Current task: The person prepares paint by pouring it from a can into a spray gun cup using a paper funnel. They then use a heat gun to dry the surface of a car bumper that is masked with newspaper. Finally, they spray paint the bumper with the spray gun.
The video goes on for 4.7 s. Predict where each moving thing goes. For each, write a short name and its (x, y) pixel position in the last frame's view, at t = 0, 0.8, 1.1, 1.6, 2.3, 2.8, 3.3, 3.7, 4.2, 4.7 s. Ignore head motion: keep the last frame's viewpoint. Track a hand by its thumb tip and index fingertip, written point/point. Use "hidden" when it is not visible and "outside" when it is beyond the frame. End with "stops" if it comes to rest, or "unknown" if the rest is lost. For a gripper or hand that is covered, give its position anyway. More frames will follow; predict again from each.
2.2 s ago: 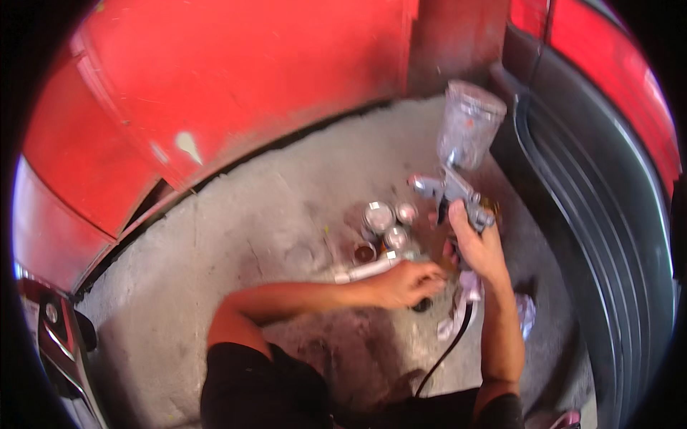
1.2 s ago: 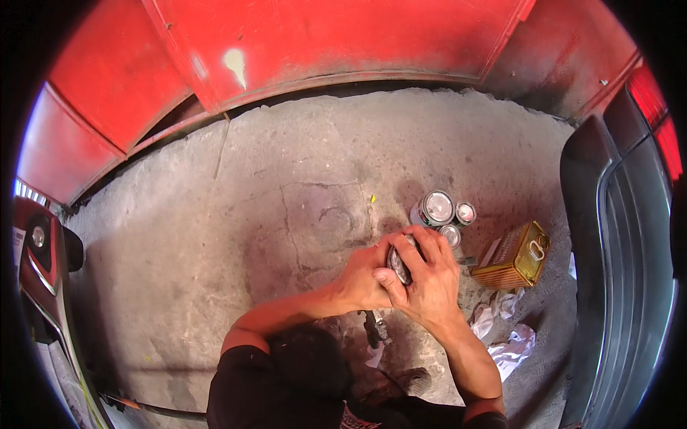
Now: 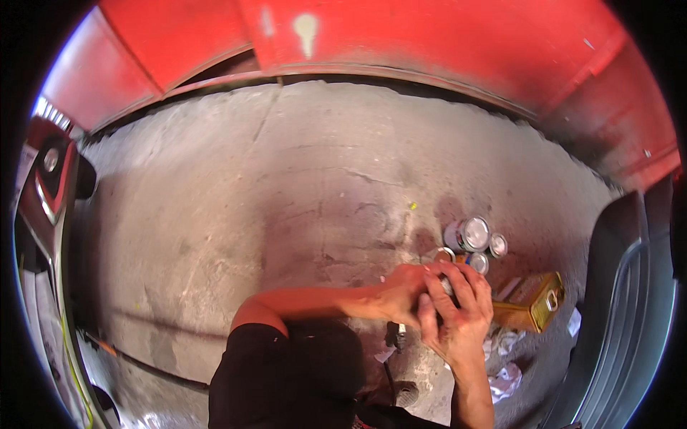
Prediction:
metal spray gun with paint cup: (419, 302) (452, 274) (497, 270) (503, 280) (504, 279) (504, 280) (501, 275) (502, 278) (502, 281) (605, 315)
round paint-stained cup lid: (449, 287) (486, 248) (552, 250) (565, 261) (568, 265) (568, 268) (563, 261) (565, 267) (567, 269) (650, 325)
left hand: (437, 325)/(457, 283) (473, 293)/(478, 216) (443, 279)/(443, 267) (435, 327)/(443, 326) (438, 329)/(446, 329) (436, 332)/(445, 329) (436, 330)/(443, 328) (437, 331)/(445, 327) (437, 330)/(446, 327) (430, 334)/(441, 329)
right hand: (429, 301)/(431, 279) (405, 301)/(403, 296) (483, 290)/(462, 297) (484, 293)/(463, 294) (485, 296)/(462, 298) (483, 298)/(459, 303) (491, 309)/(464, 310) (494, 311)/(459, 305) (478, 299)/(465, 302) (592, 326)/(569, 319)

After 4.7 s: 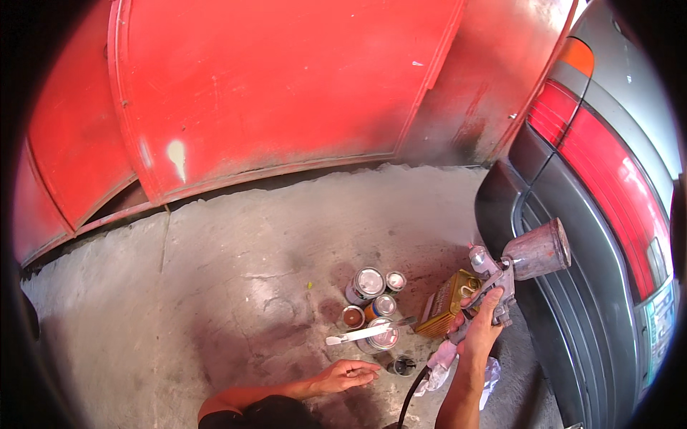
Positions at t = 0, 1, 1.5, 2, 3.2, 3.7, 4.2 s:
metal spray gun with paint cup: (507, 273) (462, 274) (433, 286) (315, 346) (325, 361) (358, 351) (374, 350)
round paint-stained cup lid: (561, 243) (510, 237) (472, 240) (313, 308) (467, 327) (417, 391) (415, 395)
left hand: (370, 378)/(379, 369) (372, 377)/(381, 369) (367, 368)/(372, 361) (319, 338)/(300, 280) (337, 385)/(321, 330) (364, 373)/(356, 316) (379, 373)/(371, 316)
right hand: (499, 289)/(475, 298) (463, 299)/(440, 306) (420, 312)/(410, 317) (311, 377)/(321, 350) (470, 317)/(462, 318) (421, 386)/(421, 389) (466, 409)/(474, 412)

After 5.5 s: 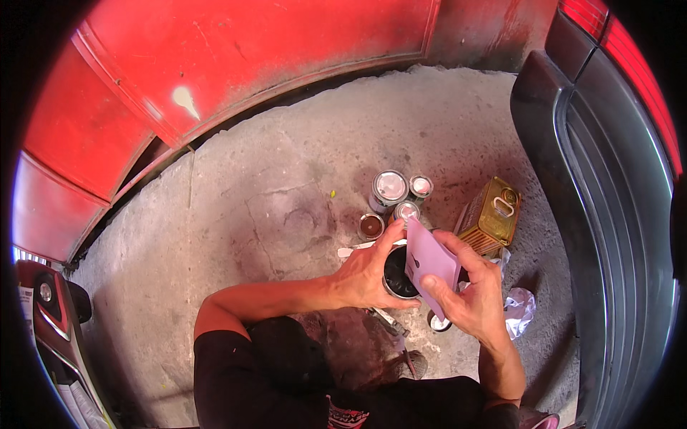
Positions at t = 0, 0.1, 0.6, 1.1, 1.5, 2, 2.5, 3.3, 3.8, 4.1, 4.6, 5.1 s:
metal spray gun with paint cup: (395, 279) (395, 279) (390, 280) (391, 279) (393, 280) (393, 285) (401, 282) (382, 291) (372, 289) (379, 286) (367, 284) (369, 286)
pinkish-white paper funnel: (429, 263) (429, 267) (407, 281) (407, 281) (408, 278) (423, 277) (431, 272) (414, 293) (414, 291) (418, 292) (398, 302) (410, 299)
left hand: (411, 304)/(399, 218) (407, 308)/(400, 221) (401, 310)/(405, 228) (405, 308)/(401, 224) (408, 308)/(406, 225) (411, 308)/(408, 232) (415, 306)/(403, 219) (398, 314)/(406, 266) (395, 311)/(397, 274) (396, 313)/(409, 247) (391, 293)/(395, 260) (397, 295)/(413, 266)
right hand: (421, 284)/(440, 235) (412, 299)/(433, 242) (405, 319)/(421, 253) (409, 303)/(428, 246) (400, 315)/(409, 262) (458, 273)/(452, 265) (434, 283)/(432, 270) (408, 315)/(416, 280) (415, 310)/(419, 282) (410, 300)/(419, 280) (396, 312)/(411, 276) (391, 327)/(417, 278)

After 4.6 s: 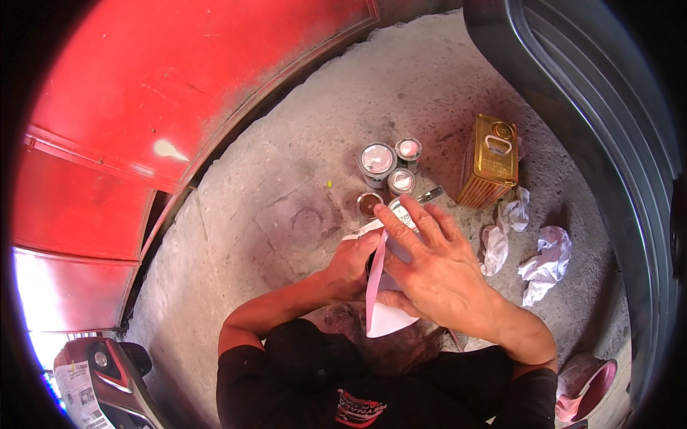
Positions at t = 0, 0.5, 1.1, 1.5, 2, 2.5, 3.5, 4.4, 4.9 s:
metal spray gun with paint cup: (368, 268) (370, 271) (373, 274) (390, 286) (412, 302) (376, 264) (379, 269) stops
pinkish-white paper funnel: (384, 285) (387, 282) (402, 276) (387, 281) (374, 274) (411, 261) (411, 266) stops
clear plastic cup of dark paint: hidden hidden hidden (444, 248) (434, 248) (506, 250) (449, 268) (441, 273) (442, 275)
left hand: (395, 272)/(392, 236) (395, 274)/(405, 239) (379, 261)/(397, 242) (364, 257)/(386, 244) (354, 250)/(381, 240) (403, 282)/(393, 234) (406, 297)/(390, 243) (403, 292)/(390, 246) (404, 292)/(390, 244)
right hand: (386, 296)/(394, 254) (379, 313)/(400, 255) (419, 337)/(416, 297) (490, 239)/(504, 201) (425, 258)/(438, 238) (478, 268)/(497, 225) (469, 295)/(461, 228) (467, 297)/(455, 228) (473, 296)/(453, 229)

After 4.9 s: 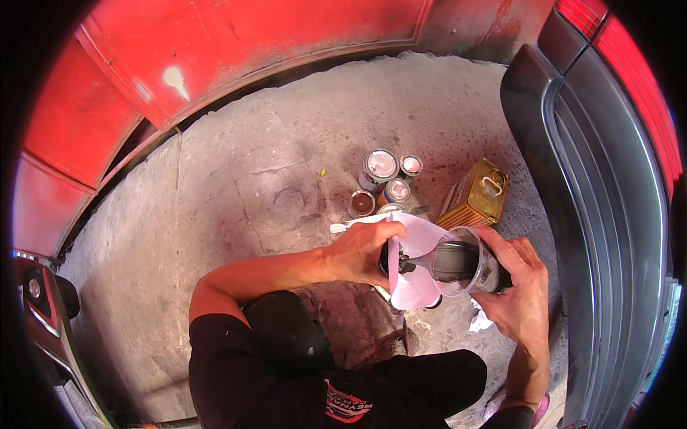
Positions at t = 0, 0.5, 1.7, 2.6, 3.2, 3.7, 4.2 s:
metal spray gun with paint cup: (384, 261) (385, 260) (384, 263) (372, 295) (395, 295) (390, 297) (396, 295)
pinkish-white paper funnel: (414, 262) (413, 262) (409, 261) (360, 255) (389, 255) (392, 253) (403, 252)
clear plastic cup of dark paint: (467, 263) (465, 263) (450, 260) (437, 241) (424, 235) stops
left hand: (397, 284)/(403, 236) (397, 289)/(403, 232) (397, 286)/(403, 233) (335, 231)/(353, 227) (365, 273)/(362, 227) (367, 270)/(366, 230) (374, 278)/(375, 228)
right hand: (476, 289)/(481, 230) (475, 287)/(479, 229) (482, 273)/(453, 224) (414, 248)/(421, 237) (437, 243)/(438, 243) (423, 243)/(428, 241) (424, 242)/(424, 251)

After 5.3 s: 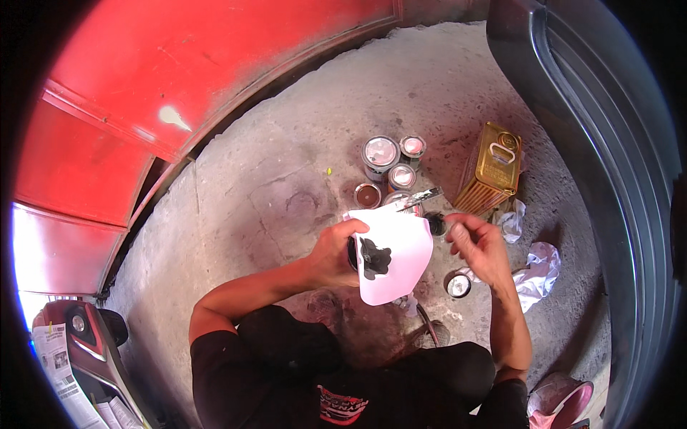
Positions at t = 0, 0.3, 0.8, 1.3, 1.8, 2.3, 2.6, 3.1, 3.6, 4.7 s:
metal spray gun with paint cup: (353, 255) (362, 251) (378, 241) (371, 242) (371, 242) (370, 241) (374, 243) (384, 245) (387, 260) (328, 203)
round paint-stained cup lid: (458, 285) (458, 285) (458, 285) (458, 285) (458, 285) (458, 285) (460, 285) (491, 277) (380, 244) (280, 177)
pinkish-white paper funnel: (390, 254) (398, 245) (451, 206) (439, 223) stops
left hand: (378, 280)/(369, 233) (392, 280)/(363, 203) (392, 268)/(350, 179) (384, 271)/(355, 186) (384, 270)/(359, 189) (384, 269)/(360, 190) (387, 271)/(364, 193) (395, 274)/(378, 193) (405, 275)/(386, 191) (347, 205)/(325, 136)
right hand: (450, 229)/(446, 225) (421, 229)/(416, 231) (468, 208)/(461, 214) (451, 227)/(456, 229) (445, 230)/(450, 225) (472, 234)/(476, 232) (461, 273)/(469, 264) (478, 277)/(492, 264) (392, 273)/(425, 251) (362, 294)/(342, 247)

